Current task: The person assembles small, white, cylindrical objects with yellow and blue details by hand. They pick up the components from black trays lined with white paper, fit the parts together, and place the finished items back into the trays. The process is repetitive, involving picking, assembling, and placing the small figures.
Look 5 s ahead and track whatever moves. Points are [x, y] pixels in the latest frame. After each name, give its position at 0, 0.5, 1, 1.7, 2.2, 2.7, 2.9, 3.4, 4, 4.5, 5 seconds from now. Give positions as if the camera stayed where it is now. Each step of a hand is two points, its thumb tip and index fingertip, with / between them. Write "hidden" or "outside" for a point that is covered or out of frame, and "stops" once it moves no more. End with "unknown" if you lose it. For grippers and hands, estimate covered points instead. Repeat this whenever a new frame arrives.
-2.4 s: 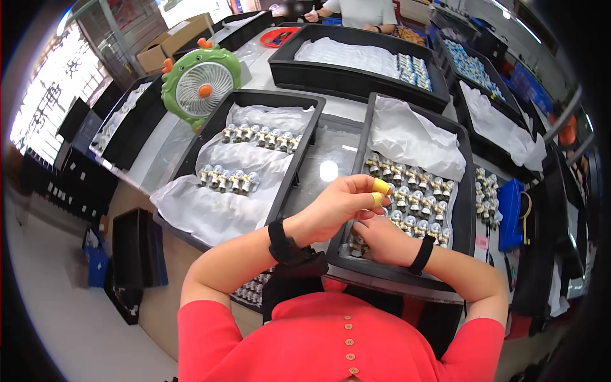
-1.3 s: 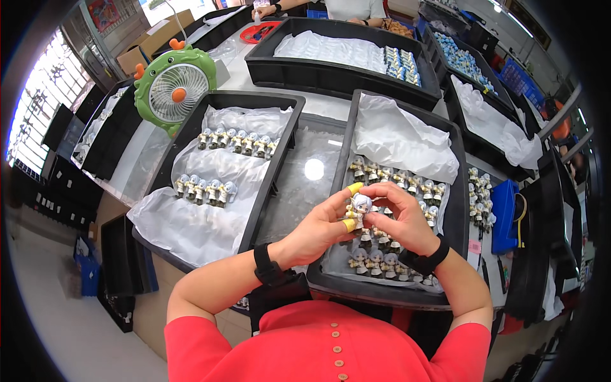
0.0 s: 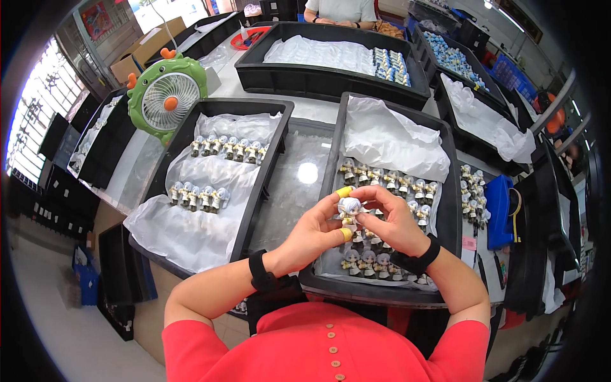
left hand: [351, 228]/[350, 191] [341, 209]/[349, 190] [337, 203]/[351, 189] [340, 213]/[348, 205] [344, 214]/[357, 205] [346, 212]/[363, 207] [345, 213]/[366, 210] [341, 208]/[366, 217] [351, 222]/[364, 197] [355, 222]/[369, 199] [355, 226]/[360, 195]
right hand: [360, 216]/[353, 195] [361, 213]/[355, 194] [357, 226]/[353, 189] [345, 242]/[358, 176] [345, 240]/[356, 183] [343, 244]/[354, 194] [344, 240]/[357, 189] [347, 241]/[358, 183] [356, 231]/[365, 178] [361, 222]/[370, 178] [367, 217]/[365, 190]

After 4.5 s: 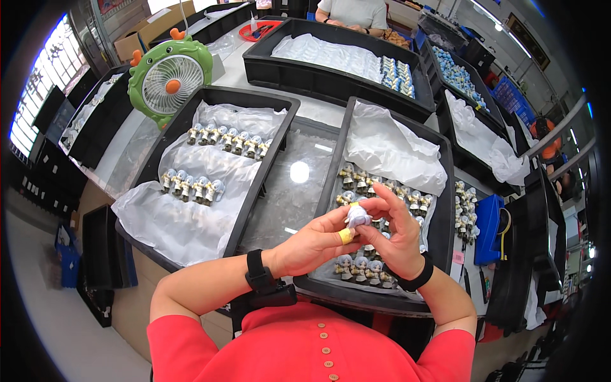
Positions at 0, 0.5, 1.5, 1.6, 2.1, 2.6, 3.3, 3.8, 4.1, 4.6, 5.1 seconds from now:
small white figurine with pale blue hair: [358, 219] [360, 219] [331, 206] [273, 164] [191, 151] [202, 170] [230, 190] [226, 195] stops
small white figurine with pale blue hair: [345, 266] [345, 266] [345, 266] [345, 266] [345, 266] [345, 266] [345, 266] [345, 266] [349, 267] [362, 245] [366, 229]
left hand: [356, 229]/[370, 206] [356, 232]/[361, 202] [322, 208]/[317, 187] [269, 175]/[266, 155] [193, 162]/[195, 144] [208, 180]/[203, 168] [230, 195]/[233, 175] [238, 184]/[238, 165] [320, 223]/[327, 212] [352, 248]/[357, 215] [350, 233]/[352, 197]
right hand: [361, 228]/[375, 186] [367, 224]/[368, 197] [367, 228]/[367, 201] [372, 224]/[372, 198] [376, 213]/[374, 193] [376, 209]/[372, 195] [375, 207]/[371, 197] [357, 272]/[345, 253] [353, 275]/[345, 254] [359, 256]/[358, 231] [362, 242]/[362, 208]

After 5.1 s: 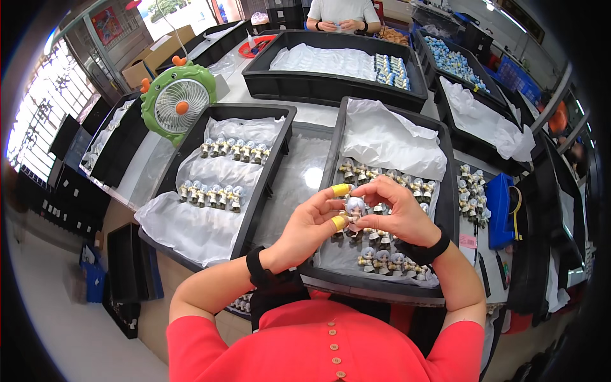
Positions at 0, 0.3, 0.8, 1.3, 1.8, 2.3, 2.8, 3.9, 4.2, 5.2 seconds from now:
small white figurine with pale blue hair: [354, 212] [347, 205] [342, 209] [344, 210] [344, 209] [344, 210] [343, 209] [346, 188] stops
left hand: [345, 221]/[346, 188] [336, 207]/[341, 186] [336, 206]/[343, 194] [335, 205]/[349, 192] [330, 193]/[357, 190] [333, 198]/[358, 195] [333, 198]/[357, 195] [329, 197]/[332, 184] [334, 201]/[332, 186] [337, 201]/[339, 180]
right hand: [358, 228]/[355, 196] [353, 242]/[350, 185] [347, 237]/[346, 190] [344, 242]/[346, 184] [341, 246]/[365, 166] [342, 245]/[365, 165] [343, 244]/[357, 176] [361, 205]/[362, 188] [361, 205]/[358, 191] [359, 206]/[356, 194]

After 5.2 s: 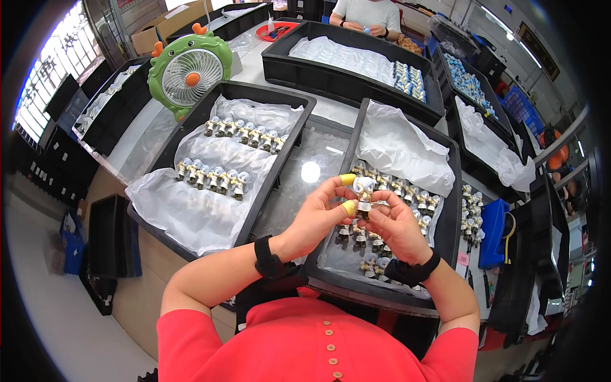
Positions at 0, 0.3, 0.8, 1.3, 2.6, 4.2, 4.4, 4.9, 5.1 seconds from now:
small white figurine with pale blue hair: [364, 196] [366, 198] [309, 147] [257, 184] [253, 189] stops
small white figurine with pale blue hair: [343, 234] [343, 234] [343, 234] [343, 234] [343, 234] [343, 234] [343, 234] [351, 223] [354, 218]
left hand: [354, 203]/[356, 181] [360, 211]/[363, 180] [315, 158]/[316, 127] [258, 186]/[264, 169] [205, 247]/[215, 234] outside [396, 302]/[407, 294] [377, 244]/[383, 242] [368, 230]/[375, 226]
right hand: [373, 210]/[370, 197] [370, 215]/[372, 200] [372, 221]/[374, 194] [374, 212]/[372, 194] [374, 211]/[371, 201] [363, 215]/[363, 196] [352, 234]/[351, 209] [350, 246]/[348, 221] [352, 240]/[350, 211]

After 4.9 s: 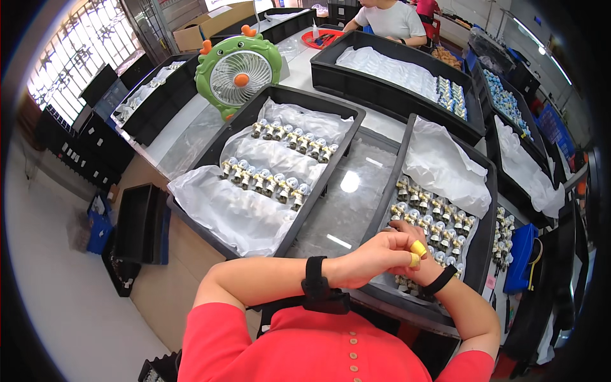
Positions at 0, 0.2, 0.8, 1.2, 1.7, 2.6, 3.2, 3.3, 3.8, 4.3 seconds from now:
small white figurine with pale blue hair: [392, 233] [395, 230] [405, 220] [402, 220] [401, 221] [402, 220] [402, 221] [402, 222] [399, 232] [394, 226]
left hand: [416, 259]/[421, 258] [408, 245]/[415, 242] [393, 221]/[396, 202] [399, 225]/[402, 200] [400, 230]/[400, 201] [403, 232]/[402, 201] [393, 219]/[398, 202] [391, 218]/[400, 203] [397, 215]/[410, 213] [392, 207]/[415, 209]
right hand: [387, 259]/[387, 234] [390, 253]/[390, 225] [400, 245]/[420, 193] [398, 247]/[415, 197] [395, 247]/[409, 201] [398, 245]/[413, 203] [402, 246]/[416, 204] [402, 246]/[420, 203] [390, 260]/[422, 203] [391, 255]/[428, 193]

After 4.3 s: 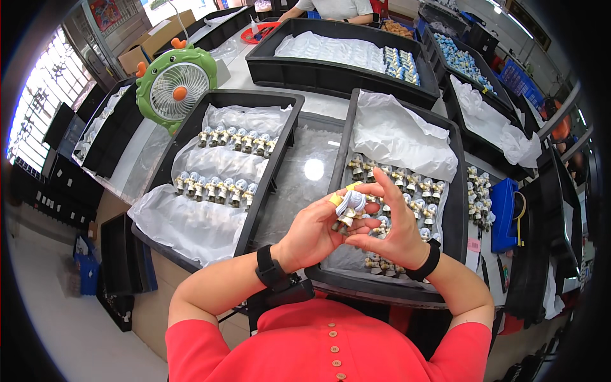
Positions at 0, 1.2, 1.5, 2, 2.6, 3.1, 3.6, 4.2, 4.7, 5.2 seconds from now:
small white figurine with pale blue hair: [349, 210] [350, 210] [352, 209] [353, 207] [357, 207] [360, 206] [360, 205] [359, 208] [358, 203] [341, 182]
left hand: [340, 191]/[369, 188] [342, 193]/[366, 185] [343, 196]/[365, 186] [343, 197]/[365, 192] [357, 210]/[358, 185] [363, 224]/[360, 184] [355, 218]/[356, 180] [357, 225]/[359, 176] [354, 213]/[365, 181] [336, 200]/[333, 174]
right hand: [353, 240]/[377, 169] [354, 240]/[367, 177] [352, 237]/[363, 182] [356, 235]/[361, 204] [361, 224]/[370, 196] [368, 212]/[370, 191] [366, 214]/[370, 198] [369, 217]/[375, 207] [366, 222]/[373, 214] [375, 223]/[380, 196]

